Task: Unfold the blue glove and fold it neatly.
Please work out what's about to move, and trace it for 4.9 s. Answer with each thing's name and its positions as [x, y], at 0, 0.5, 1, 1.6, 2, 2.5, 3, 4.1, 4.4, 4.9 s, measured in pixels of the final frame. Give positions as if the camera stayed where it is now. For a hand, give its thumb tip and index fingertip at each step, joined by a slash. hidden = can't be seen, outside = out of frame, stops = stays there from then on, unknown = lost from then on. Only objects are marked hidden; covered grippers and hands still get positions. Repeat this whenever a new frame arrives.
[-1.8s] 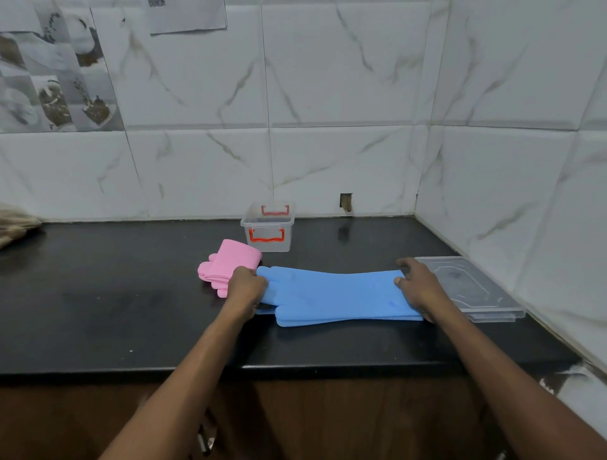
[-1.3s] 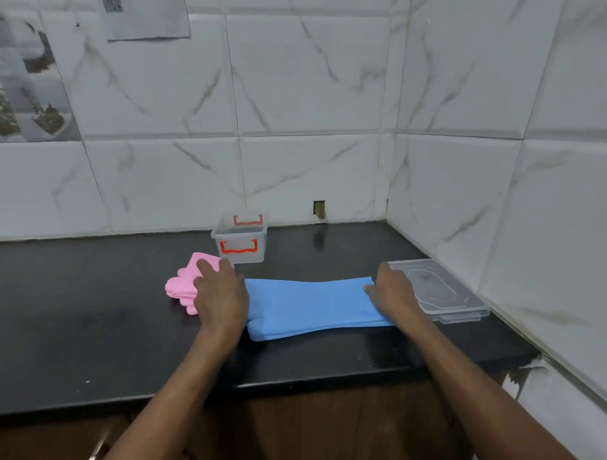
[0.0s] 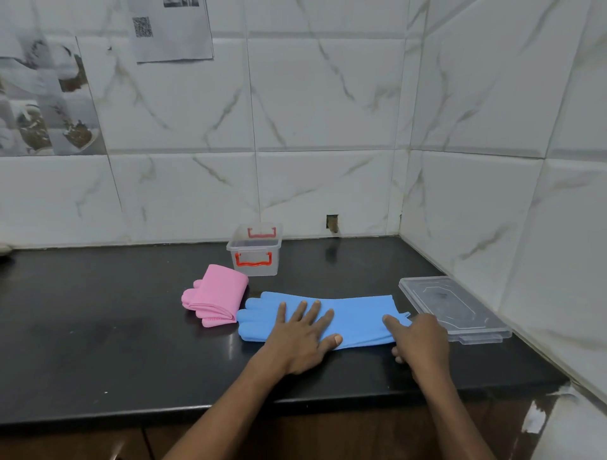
blue rubber gloves: [337, 320] [306, 311] [305, 323] [312, 322] [306, 328] [294, 321] [272, 318] [282, 291] [263, 281] [211, 280]
left hand: [338, 336]/[330, 308] [340, 334]/[349, 317] [336, 287]/[319, 297] [306, 305]/[315, 282] [310, 308]/[315, 296] [292, 315]/[304, 307] [282, 290]/[275, 276] [277, 283]/[265, 285] [264, 283]/[263, 274] [210, 285]/[208, 286]
right hand: [388, 315]/[399, 332] [365, 318]/[370, 296] [335, 338]/[316, 314] [335, 317]/[362, 333] [320, 327]/[362, 330] [310, 322]/[326, 304] [277, 340]/[270, 300] [280, 290]/[286, 275] [263, 275]/[272, 267] [290, 293]/[303, 276]

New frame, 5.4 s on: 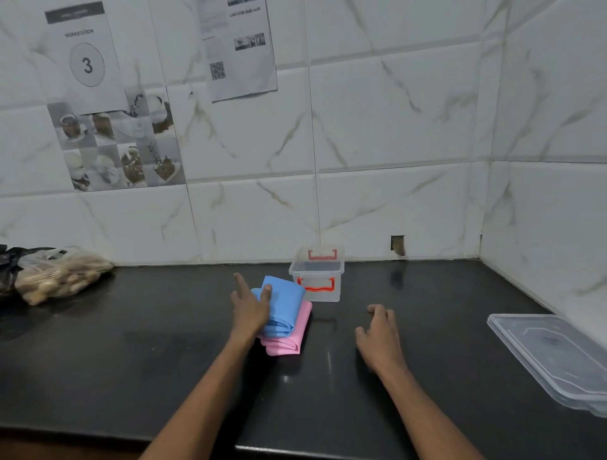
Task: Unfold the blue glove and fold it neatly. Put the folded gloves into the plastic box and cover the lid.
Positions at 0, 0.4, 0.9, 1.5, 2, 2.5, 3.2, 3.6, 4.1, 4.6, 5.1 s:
blue rubber gloves: [280, 306] [282, 308] [271, 302] [271, 302] [271, 302] [271, 302] [271, 302] [286, 298] [281, 299] [279, 282] [337, 247]
clear plastic box with red handles: [319, 274] [319, 274] [324, 270] [328, 269] [365, 279] [388, 305] [394, 339] stops
left hand: [269, 287]/[237, 277] [268, 304]/[265, 291] [322, 271]/[326, 280] [320, 270]/[326, 276] [333, 272]/[332, 283] [336, 280]/[340, 265] [338, 304]/[343, 303] [302, 303]/[286, 301] [293, 320]/[272, 313] [258, 296]/[262, 284] [309, 248]/[306, 251]
right hand: [361, 327]/[368, 307] [361, 327]/[363, 312] [362, 325]/[365, 311] [362, 324]/[364, 311] [427, 259]/[431, 269] [430, 285]/[430, 284] [437, 313]/[432, 299] [489, 291]/[479, 326] [469, 339]/[475, 339] [474, 346]/[479, 342] [458, 253]/[478, 229]

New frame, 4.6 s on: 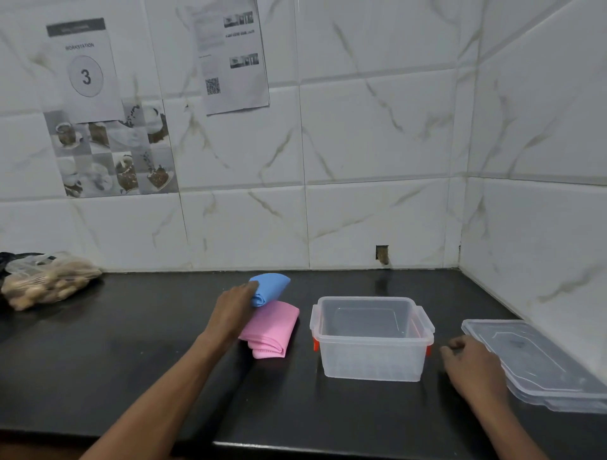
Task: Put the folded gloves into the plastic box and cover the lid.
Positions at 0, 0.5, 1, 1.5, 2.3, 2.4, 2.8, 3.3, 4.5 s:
blue rubber gloves: [267, 288] [320, 255] [367, 301] [368, 341] [372, 355] [373, 356] [373, 354] [369, 351] [369, 347]
pink rubber gloves: [270, 329] [270, 329] [270, 329] [270, 329] [270, 329] [270, 329] [270, 329] [270, 329] [258, 319]
left hand: [246, 301]/[251, 289] [294, 255]/[291, 258] [347, 300]/[349, 297] [348, 327]/[343, 325] [364, 344]/[369, 326] [366, 344]/[370, 326] [342, 334]/[350, 331] [345, 306]/[348, 308] [304, 340]/[279, 331]
right hand: [447, 349]/[452, 345] [425, 260]/[444, 239] [379, 296]/[387, 296] [385, 332]/[387, 333] [383, 345]/[380, 336] [382, 347]/[378, 333] [360, 334]/[377, 337] [367, 339]/[378, 334] [385, 315]/[381, 314]

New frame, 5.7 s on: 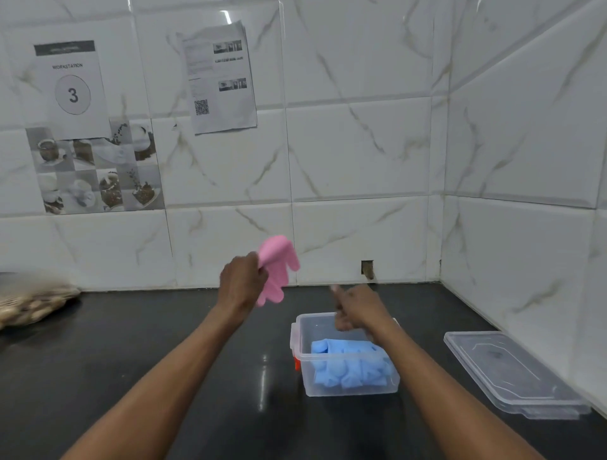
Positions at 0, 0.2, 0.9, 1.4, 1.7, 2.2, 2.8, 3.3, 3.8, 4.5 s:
pink rubber gloves: [276, 267] [338, 257] [344, 277] [351, 272] [346, 279] [346, 332] [344, 344] [346, 349] stops
left hand: [255, 270]/[254, 273] [313, 274]/[312, 262] [338, 277]/[339, 288] [340, 278]/[341, 277] [337, 268]/[332, 263] [325, 318]/[320, 328] [323, 310]/[321, 313] [333, 339]/[340, 334] [336, 341]/[345, 337] [321, 341]/[324, 342]
right hand: [330, 288]/[341, 313] [358, 228]/[316, 263] [353, 278]/[348, 261] [363, 279]/[357, 259] [357, 273]/[365, 258] [358, 316]/[363, 324] [365, 328]/[360, 328] [349, 344]/[348, 339] [343, 353]/[341, 344] [358, 360]/[349, 341]

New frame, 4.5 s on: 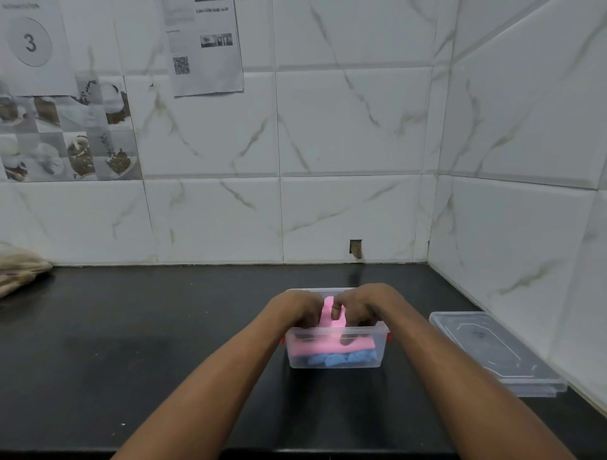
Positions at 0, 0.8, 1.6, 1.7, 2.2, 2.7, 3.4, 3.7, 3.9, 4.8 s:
clear plastic lid: [495, 351] [495, 351] [495, 351] [495, 351] [482, 345] [474, 330] [395, 273] [341, 295] [335, 300] [339, 309]
left hand: [306, 320]/[310, 321] [342, 326]/[363, 328] [353, 305]/[354, 301] [353, 305]/[354, 300] [354, 306]/[355, 301] [363, 286]/[358, 295] [348, 247]/[351, 252] [295, 275]/[286, 283] [275, 290]/[276, 290] [328, 291]/[326, 279]
right hand: [344, 339]/[336, 321] [417, 317]/[412, 315] [443, 359]/[474, 349] [440, 359]/[459, 350] [438, 354]/[502, 327] [445, 348]/[496, 311] [436, 272]/[434, 286] [386, 278]/[392, 293] [379, 285]/[380, 294] [356, 292]/[365, 279]

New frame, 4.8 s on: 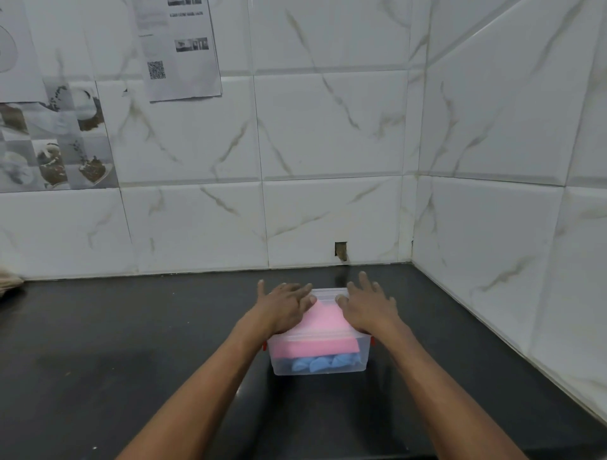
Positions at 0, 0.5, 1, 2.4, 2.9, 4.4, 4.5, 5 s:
blue rubber gloves: [323, 362] [323, 362] [323, 362] [323, 362] [323, 362] [317, 342] [315, 333] [304, 288]
pink rubber gloves: [318, 332] [318, 332] [318, 332] [318, 332] [318, 332] [312, 314] [310, 306] [302, 270]
clear plastic box with red handles: [319, 340] [319, 340] [319, 340] [317, 342] [317, 342] [314, 326] [311, 316] [301, 273]
clear plastic lid: [322, 313] [321, 314] [319, 313] [313, 315] [313, 314] [311, 302] [310, 294] [299, 258]
left hand: [311, 295]/[309, 283] [324, 295]/[319, 279] [320, 294]/[315, 279] [271, 297]/[272, 317] [270, 309]/[272, 312] [285, 317]/[285, 302] [280, 307]/[285, 290] [268, 283]/[281, 262]
right hand: [340, 295]/[349, 281] [360, 291]/[366, 305] [360, 293]/[356, 310] [356, 297]/[351, 281] [356, 297]/[352, 281] [339, 303]/[340, 295] [337, 295]/[336, 287] [321, 262]/[317, 261]

